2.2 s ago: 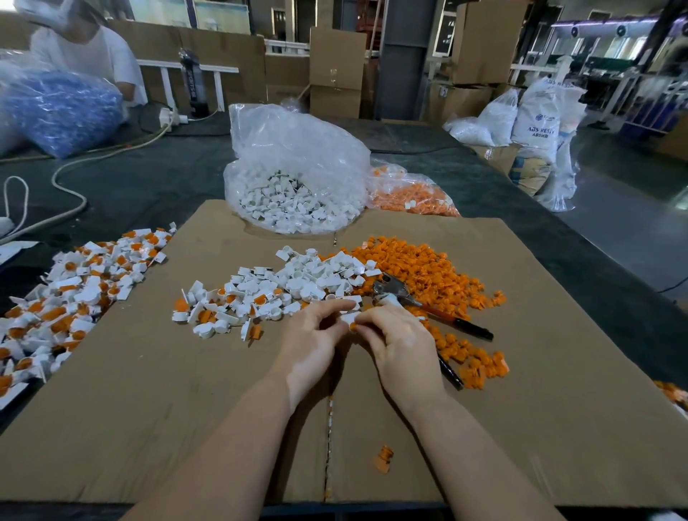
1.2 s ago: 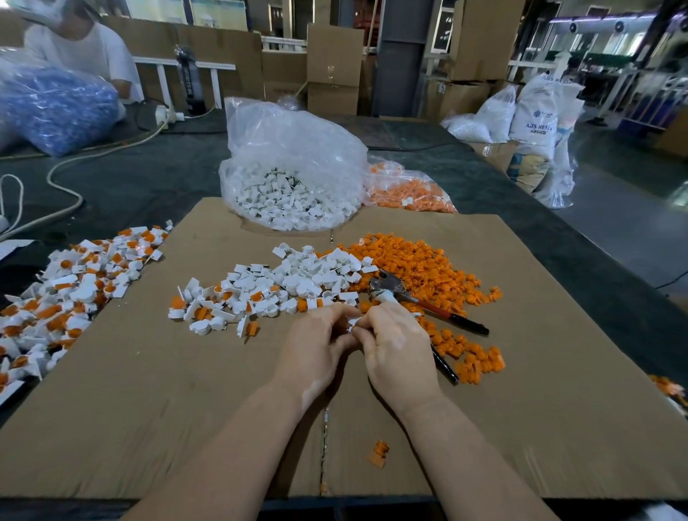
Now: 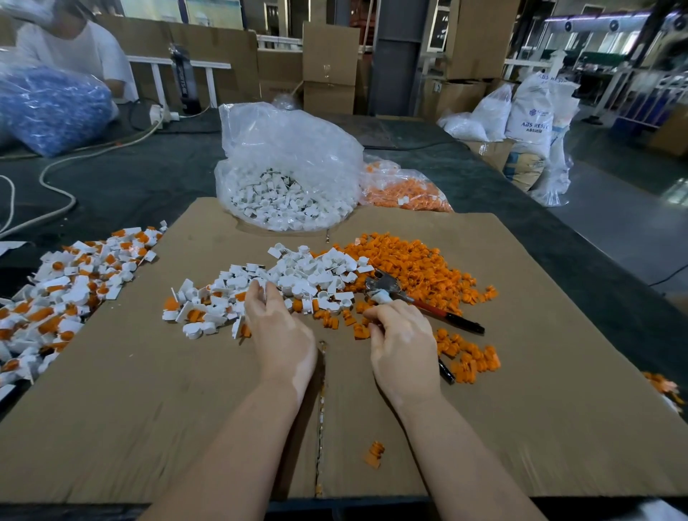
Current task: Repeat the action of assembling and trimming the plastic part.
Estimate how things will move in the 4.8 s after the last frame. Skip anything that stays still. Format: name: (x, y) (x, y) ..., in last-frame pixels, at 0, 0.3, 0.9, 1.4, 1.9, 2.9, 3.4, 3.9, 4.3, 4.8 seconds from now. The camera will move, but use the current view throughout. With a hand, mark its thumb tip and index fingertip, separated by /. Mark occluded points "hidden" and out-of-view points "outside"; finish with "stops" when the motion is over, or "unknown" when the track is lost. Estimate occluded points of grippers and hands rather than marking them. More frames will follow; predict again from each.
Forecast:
small orange plastic insert: hidden hidden hidden hidden (360, 320) (352, 320) stops
left hand: (286, 310)/(266, 278) (298, 308)/(296, 280) (333, 306)/(329, 284) (342, 313)/(337, 302) (334, 315)/(346, 299) (334, 306)/(339, 309) (344, 319)/(346, 314) (339, 316)/(341, 311) (338, 319)/(346, 306) (346, 314)/(347, 306)
right hand: (374, 325)/(366, 318) (363, 332)/(362, 322) (354, 331)/(365, 325) (358, 329)/(366, 323) (366, 323)/(363, 313) (356, 326)/(362, 334) (357, 327)/(364, 339) (345, 325)/(355, 328) (348, 325)/(344, 312) (347, 326)/(345, 313)

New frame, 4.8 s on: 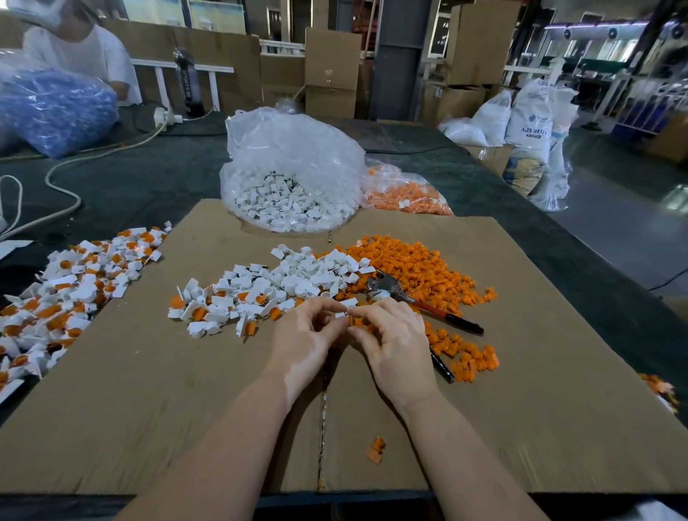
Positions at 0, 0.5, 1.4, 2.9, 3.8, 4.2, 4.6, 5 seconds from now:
red and black handled cutting pliers: (411, 306) (412, 309) (378, 320) (377, 319) (408, 305) stops
small white plastic clip: (341, 316) (344, 309) (333, 296) (327, 305) (346, 311) (346, 315) (350, 320) (298, 292)
small orange plastic insert: (350, 320) (354, 312) (336, 300) (330, 302) (348, 322) (349, 321) (324, 307) (300, 293)
left hand: (348, 313)/(349, 305) (350, 306)/(350, 302) (328, 294)/(330, 288) (323, 296)/(325, 295) (339, 305)/(351, 298) (354, 325)/(356, 301) (357, 327)/(365, 304) (304, 299)/(305, 278)
right hand: (349, 325)/(347, 312) (398, 319)/(424, 301) (368, 322)/(379, 347) (356, 325)/(376, 318) (354, 323)/(350, 318) (363, 327)/(360, 323) (362, 325)/(356, 324) (401, 345)/(388, 337)

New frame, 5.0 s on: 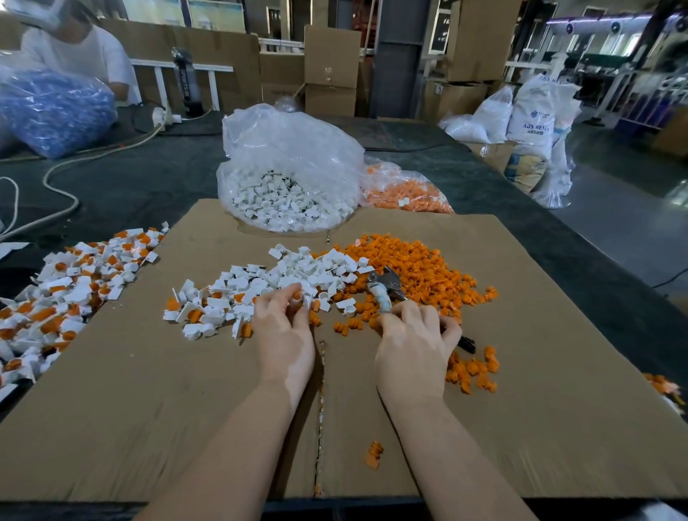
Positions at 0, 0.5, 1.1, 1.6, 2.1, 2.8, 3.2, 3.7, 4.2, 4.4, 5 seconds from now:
left hand: (301, 300)/(302, 279) (303, 306)/(277, 272) (343, 315)/(350, 307) (355, 313)/(358, 292) (352, 316)/(352, 309) (342, 311)/(347, 315) (349, 315)/(352, 319) (355, 321)/(357, 328) (342, 312)/(352, 306) (343, 313)/(352, 304) (353, 316)/(354, 311)
right hand: (400, 346)/(387, 338) (406, 339)/(394, 332) (375, 339)/(362, 326) (399, 331)/(383, 332) (377, 338)/(377, 333) (367, 326)/(374, 333) (363, 331)/(374, 342) (363, 334)/(373, 345) (349, 333)/(354, 312) (354, 330)/(352, 314) (354, 329)/(356, 307)

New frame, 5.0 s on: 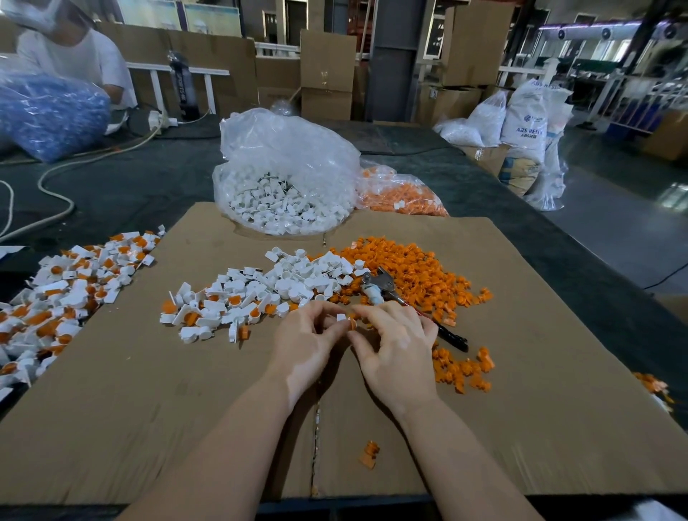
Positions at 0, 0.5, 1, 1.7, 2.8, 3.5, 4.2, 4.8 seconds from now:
red and black handled cutting pliers: (402, 306) (400, 310) (401, 312) (377, 317) (401, 308) (423, 311) stops
small white plastic clip: (342, 318) (338, 305) (336, 303) (324, 292) (329, 302) (343, 316) (342, 321) hidden
small orange plastic insert: (351, 322) (348, 308) (345, 307) (331, 294) (335, 305) (347, 323) (347, 320) hidden
left hand: (349, 318)/(350, 313) (348, 302)/(346, 302) (345, 301)/(341, 299) (330, 294)/(328, 291) (332, 300)/(329, 293) (337, 312)/(352, 297) (349, 324)/(351, 300) (295, 314)/(274, 284)
right hand: (350, 330)/(352, 309) (377, 314)/(408, 306) (381, 315)/(414, 308) (366, 310)/(379, 336) (377, 303)/(406, 310) (354, 323)/(349, 317) (360, 320)/(358, 317) (382, 357)/(380, 346)

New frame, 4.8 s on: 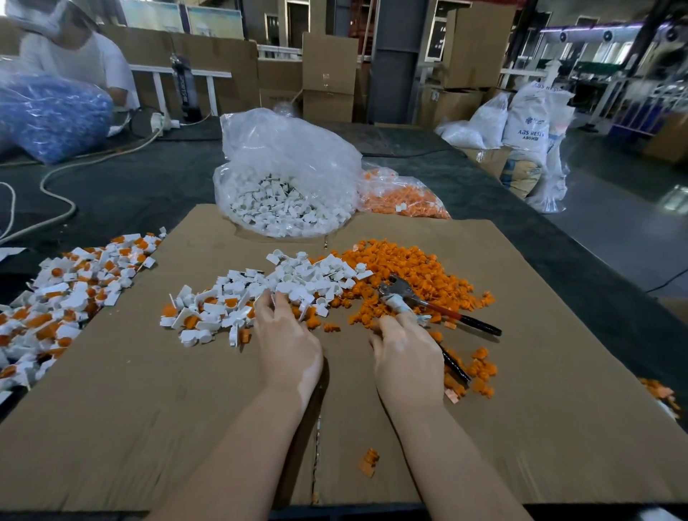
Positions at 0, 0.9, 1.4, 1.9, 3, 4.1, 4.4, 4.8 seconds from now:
left hand: (295, 318)/(275, 287) (313, 313)/(310, 294) (332, 323)/(343, 315) (337, 314)/(339, 313) (347, 325)/(349, 328) (340, 324)/(349, 316) (342, 325)/(351, 317) (348, 320)/(351, 317)
right hand: (383, 361)/(382, 350) (357, 347)/(349, 342) (357, 335)/(357, 338) (365, 330)/(369, 330) (351, 330)/(360, 343) (350, 333)/(346, 311) stops

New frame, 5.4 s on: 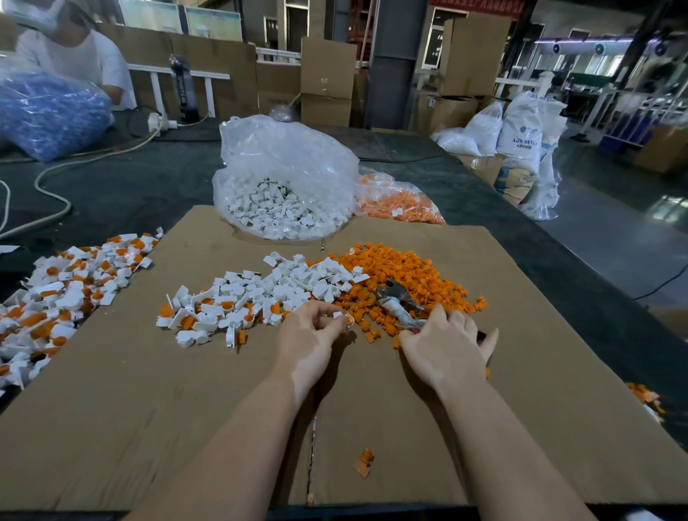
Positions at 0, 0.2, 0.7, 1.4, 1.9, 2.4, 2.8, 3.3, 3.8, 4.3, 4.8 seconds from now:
red and black handled cutting pliers: (421, 320) (419, 319) (383, 325) (375, 332) (371, 335) (367, 335) (388, 317) (404, 315) stops
small white plastic clip: (339, 315) (338, 314) (333, 305) (323, 304) (319, 305) (317, 308) (322, 310) (336, 316) (343, 323) (339, 323) hidden
small orange plastic insert: (349, 319) (348, 318) (341, 307) (331, 307) (330, 309) (330, 311) (329, 313) (338, 324) (345, 329) (342, 327) hidden
left hand: (345, 314)/(344, 314) (347, 311)/(345, 311) (335, 305)/(337, 302) (327, 302)/(326, 300) (322, 305)/(324, 301) (319, 307)/(320, 303) (324, 308)/(321, 303) (330, 310)/(340, 297) (351, 336)/(353, 305) (345, 329)/(348, 307) (294, 319)/(277, 295)
right hand: (412, 323)/(432, 311) (410, 320)/(430, 318) (375, 320)/(387, 343) (370, 327)/(381, 352) (359, 325)/(371, 351) (346, 328)/(363, 346) (368, 314)/(390, 319) (379, 320)/(403, 294) (353, 329)/(351, 328) (355, 327)/(355, 326) (372, 332)/(365, 325)

